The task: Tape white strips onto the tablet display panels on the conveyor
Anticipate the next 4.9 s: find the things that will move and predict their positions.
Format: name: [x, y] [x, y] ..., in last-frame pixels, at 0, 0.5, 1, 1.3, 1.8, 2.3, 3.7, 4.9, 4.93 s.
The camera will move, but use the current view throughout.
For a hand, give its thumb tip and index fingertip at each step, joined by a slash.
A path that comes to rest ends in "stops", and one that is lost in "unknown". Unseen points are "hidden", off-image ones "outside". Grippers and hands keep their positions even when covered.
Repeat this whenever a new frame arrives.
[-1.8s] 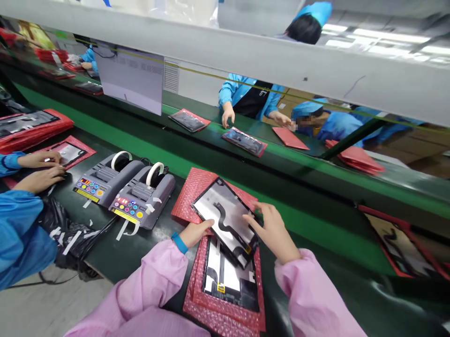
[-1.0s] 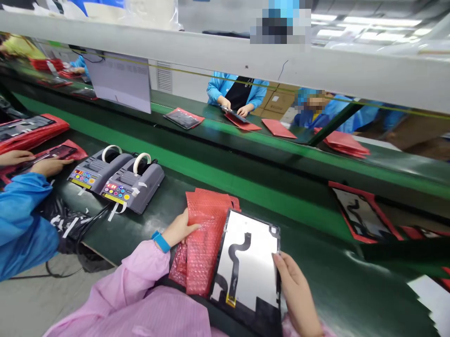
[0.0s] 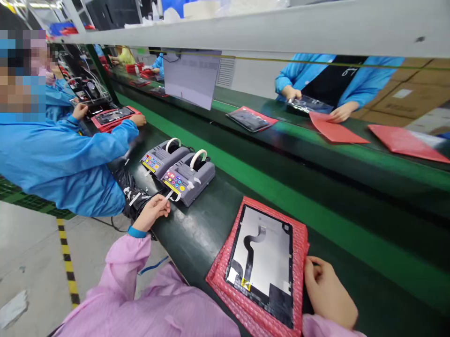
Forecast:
white tape strip: [168, 196] [145, 174] [249, 266] [262, 249] [246, 252] [245, 248] hidden hidden hidden
white tape strip: [142, 168] [137, 163] [214, 208] [285, 249] hidden hidden [262, 231] hidden hidden
left hand: [165, 200]/[165, 203] [149, 169]/[139, 169] [244, 264]/[259, 263] [245, 284]/[255, 270] [244, 277]/[251, 268] [246, 274]/[250, 269] [256, 250]/[265, 241] [239, 245]/[248, 231] [238, 245]/[248, 231]
right hand: [305, 259]/[305, 259] [307, 261]/[307, 260] [259, 265]/[256, 262] [278, 251]/[278, 257] [249, 241]/[250, 247] [246, 239]/[248, 243] [267, 230]/[266, 236] outside outside

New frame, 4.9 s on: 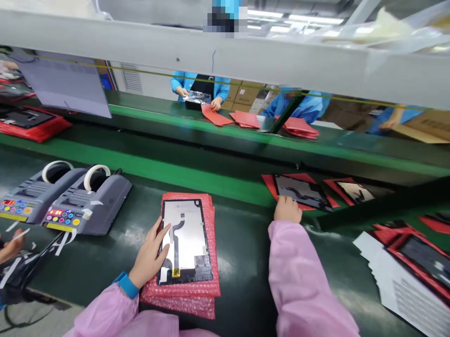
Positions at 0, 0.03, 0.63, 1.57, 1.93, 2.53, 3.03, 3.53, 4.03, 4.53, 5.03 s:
tablet display panel: [301, 191] [301, 191] [279, 193] [235, 197] [230, 196] [243, 216] [215, 232] [191, 244] stops
red bubble wrap bag: [295, 191] [294, 191] [275, 193] [175, 263] [188, 273] [184, 257] [181, 254] stops
white tape strip: [62, 243] [62, 243] [62, 243] [62, 243] [62, 243] [62, 243] [62, 243] [62, 243] [62, 243] [79, 241] [45, 240]
left hand: [166, 243]/[170, 225] [166, 243]/[170, 225] [166, 243]/[170, 226] [163, 233]/[167, 228] [159, 233]/[158, 229] [161, 224]/[158, 211] [103, 244]/[119, 240] [58, 240]/[87, 243] [84, 241]/[94, 237] [70, 245]/[92, 239] [35, 244]/[41, 245]
right hand: [278, 202]/[274, 198] [279, 200]/[275, 196] [261, 194]/[254, 193] [242, 183]/[242, 179] [231, 188]/[235, 183] [241, 202]/[247, 197] [225, 216]/[222, 210] [210, 224]/[214, 212] [214, 234]/[216, 224] stops

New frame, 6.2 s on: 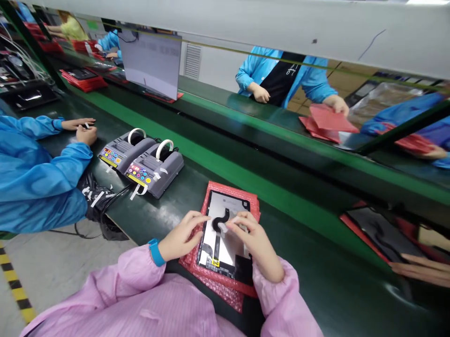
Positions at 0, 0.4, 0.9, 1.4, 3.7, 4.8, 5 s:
tablet display panel: [226, 236] [226, 236] [226, 236] [226, 236] hidden [238, 167] [238, 167]
red bubble wrap bag: [227, 239] [227, 239] [227, 239] [227, 239] hidden [238, 170] [238, 170]
white tape strip: [223, 227] [213, 229] [212, 227] hidden hidden hidden hidden
white tape strip: [240, 221] [233, 213] [226, 205] [236, 211] hidden hidden hidden
white tape strip: [134, 192] [134, 192] [134, 192] [134, 192] [134, 192] [134, 192] [145, 194]
left hand: [202, 233]/[212, 219] [205, 239]/[216, 234] [208, 238]/[217, 234] [216, 230]/[222, 215] [226, 214]/[233, 201] [152, 192]/[157, 201] [149, 204]/[156, 207]
right hand: [227, 222]/[228, 227] [212, 223]/[216, 229] [220, 208]/[226, 204] [238, 212]/[237, 216] unknown

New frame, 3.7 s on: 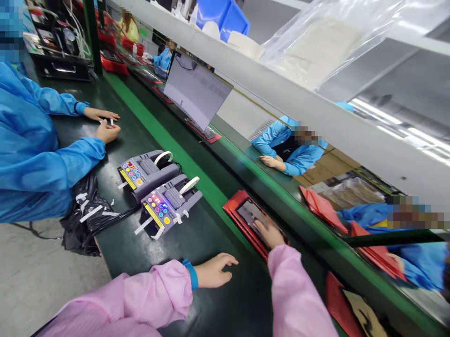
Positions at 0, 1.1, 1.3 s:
white tape strip: [143, 227] [143, 227] [155, 232]
left hand: [230, 280]/[240, 265] [166, 235]/[165, 245] [161, 253]/[163, 254]

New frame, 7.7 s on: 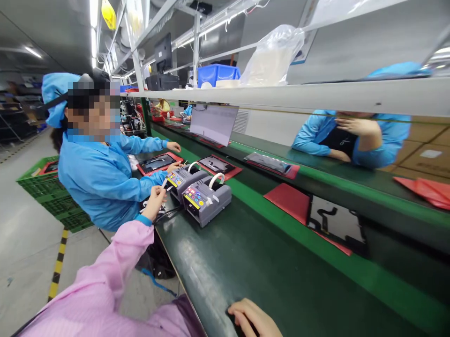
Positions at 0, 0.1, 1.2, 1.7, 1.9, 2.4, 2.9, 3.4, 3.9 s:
tablet display panel: [336, 223] [336, 223] [308, 199] [290, 230] [282, 248] [283, 265] [318, 300] [294, 294] [275, 280]
red bubble wrap bag: [299, 208] [299, 208] [299, 208] [260, 207] [267, 230] [272, 237] [270, 255] [272, 283] [272, 283]
white tape strip: [164, 183] [165, 183] [275, 226] hidden hidden hidden hidden hidden [279, 256]
white tape strip: hidden hidden [261, 210] [237, 196] [245, 199] [250, 203] [251, 204] [253, 203] [278, 229]
left hand: [168, 189]/[164, 190] [169, 187]/[164, 187] [270, 233]/[263, 215] [261, 219]/[239, 200] [266, 230]/[244, 203] [274, 243]/[252, 207] [268, 239]/[251, 207] [255, 227]/[252, 206] [263, 252]/[281, 261]

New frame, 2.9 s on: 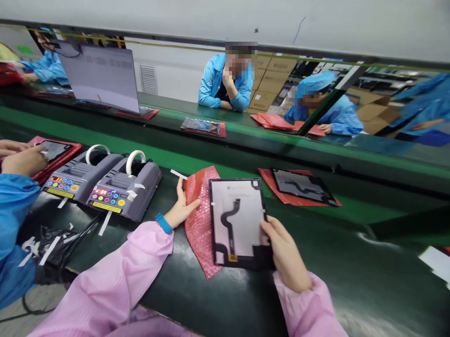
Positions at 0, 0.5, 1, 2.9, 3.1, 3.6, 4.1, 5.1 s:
tablet display panel: [239, 224] [226, 229] [214, 232] stops
tablet display panel: [304, 186] [304, 186] [304, 186] [304, 186] [304, 186] [304, 186] [304, 186] [211, 166]
red bubble wrap bag: [205, 217] [213, 239] stops
red bubble wrap bag: [297, 187] [297, 187] [297, 187] [297, 187] [297, 187] [297, 187] [297, 187] [195, 161]
white tape strip: [179, 174] [180, 173] [205, 187] [210, 202] [215, 201] [215, 209] [215, 209] hidden
left hand: [201, 200]/[180, 177] [188, 194]/[180, 176] [200, 214]/[213, 214] [199, 215]/[208, 197] [199, 214]/[211, 197] [203, 218]/[214, 207] [207, 221]/[216, 213] [199, 195]/[200, 180]
right hand: [259, 220]/[256, 218] [244, 224]/[243, 222] [218, 220]/[218, 213] [213, 204]/[212, 204] [221, 201]/[221, 206] [214, 208]/[214, 214] [228, 206]/[232, 209] [222, 183]/[219, 183]

